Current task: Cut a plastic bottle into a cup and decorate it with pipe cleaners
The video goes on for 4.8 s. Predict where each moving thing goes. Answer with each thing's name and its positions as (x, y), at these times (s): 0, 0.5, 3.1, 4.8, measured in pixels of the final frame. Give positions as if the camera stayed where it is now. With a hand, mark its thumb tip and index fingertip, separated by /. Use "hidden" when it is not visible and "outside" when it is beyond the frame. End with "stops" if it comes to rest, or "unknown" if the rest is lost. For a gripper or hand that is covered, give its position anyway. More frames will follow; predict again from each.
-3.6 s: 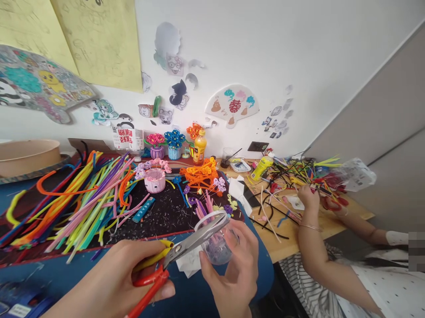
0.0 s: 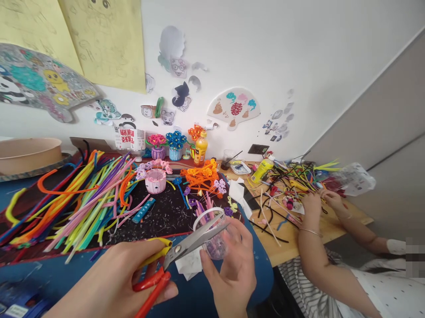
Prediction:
right hand: (210, 250)/(223, 237) (213, 246)/(225, 237) (216, 241)/(230, 217) (214, 246)/(230, 226)

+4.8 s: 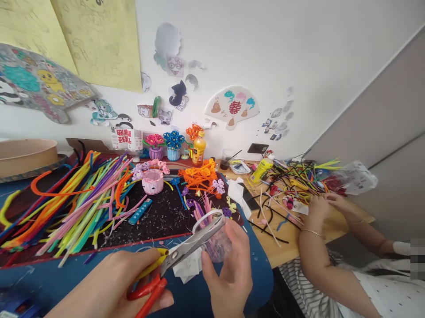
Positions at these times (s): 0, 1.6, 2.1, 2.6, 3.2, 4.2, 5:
scissors with red and yellow wrapped handles: (166, 262) hidden hidden (125, 245) (120, 245) (86, 269) (86, 269)
clear plastic bottle cup: (214, 236) (218, 229) (211, 222) (218, 241) (257, 312) (258, 311) (252, 301)
right hand: (210, 250)/(226, 228) (213, 238)/(222, 230) (217, 234)/(224, 211) (238, 239)/(216, 227) outside/(256, 280) outside/(270, 288) (245, 317)/(261, 282)

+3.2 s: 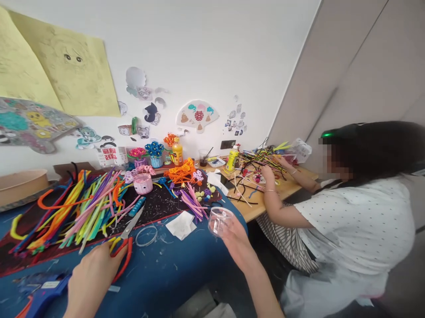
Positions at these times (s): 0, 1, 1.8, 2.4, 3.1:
scissors with red and yellow wrapped handles: (124, 236) (103, 234) stops
clear plastic bottle cup: (218, 222) (230, 237) (222, 228) (169, 201) (152, 192)
left hand: (127, 243)/(115, 255) (152, 243)/(149, 233) (149, 233)/(149, 239) (141, 211)/(146, 210) (152, 200)/(148, 189)
right hand: (222, 227)/(219, 211) (226, 241)/(236, 223) (218, 235)/(228, 218) (164, 211)/(174, 192) (148, 197)/(155, 183)

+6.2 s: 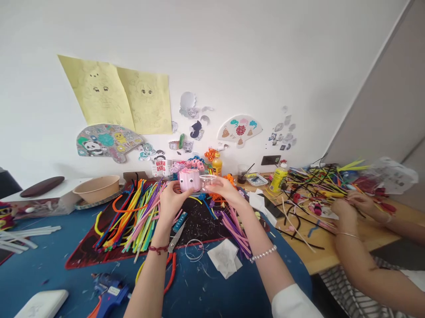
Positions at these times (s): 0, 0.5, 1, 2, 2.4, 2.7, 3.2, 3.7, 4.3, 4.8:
clear plastic bottle cup: (207, 183) (205, 181) (205, 182) (202, 188) (201, 189) (200, 191) (201, 192) (202, 192) (200, 193) (199, 194)
pink pipe-cleaner cup with eyes: (189, 180) (188, 178) (187, 180) (187, 187) (184, 188) (185, 191) (186, 194) stops
left hand: (191, 188)/(183, 183) (190, 186)/(180, 182) (189, 187)/(180, 182) (188, 194)/(181, 191) (186, 194)/(179, 192) (186, 198)/(179, 194) (185, 202)/(181, 195) (181, 203)/(177, 205) (178, 203)/(179, 208) (185, 192)/(187, 198)
right hand: (205, 188)/(204, 181) (205, 185)/(202, 179) (203, 187)/(200, 179) (200, 191)/(199, 186) (201, 191)/(200, 185) (199, 193)/(199, 187) (199, 197)/(201, 188) (199, 198)/(202, 187) (199, 197)/(199, 191) (199, 194)/(197, 194)

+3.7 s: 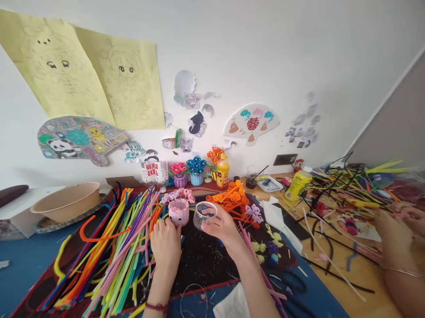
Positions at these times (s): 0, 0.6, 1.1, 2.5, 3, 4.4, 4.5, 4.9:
clear plastic bottle cup: (205, 216) (202, 218) (200, 221) (201, 252) stops
short pink pipe cleaner pieces: hidden hidden hidden hidden (252, 260) (232, 295) (233, 296) (233, 306)
left hand: (177, 225)/(171, 227) (172, 226)/(174, 232) (180, 218)/(184, 222) (197, 269)/(185, 249) (219, 290)/outside (233, 311)/outside (233, 314)/outside outside
right hand: (201, 228)/(205, 206) (201, 228)/(201, 213) (202, 227)/(198, 222) (255, 280)/(248, 266) (262, 278)/(259, 286) (235, 282)/(240, 301) (234, 285)/(239, 304) (232, 294)/(228, 297)

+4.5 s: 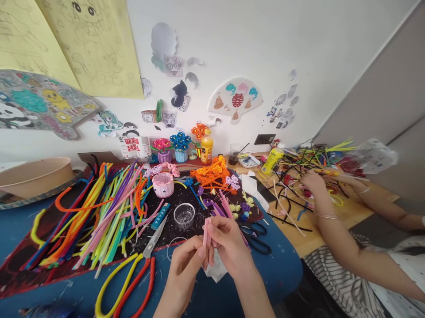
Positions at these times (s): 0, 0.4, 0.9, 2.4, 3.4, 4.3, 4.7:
short pink pipe cleaner pieces: (207, 235) (206, 240) (208, 243) (194, 208) (197, 208) stops
left hand: (206, 246)/(208, 267) (206, 248)/(207, 273) (207, 254)/(207, 275) (188, 224)/(191, 209) (191, 222)/(192, 215) (188, 224)/(192, 215) (192, 222)/(191, 216)
right hand: (207, 226)/(211, 240) (205, 232)/(203, 236) (207, 230)/(201, 238) (196, 202)/(196, 213) (199, 199)/(199, 210) stops

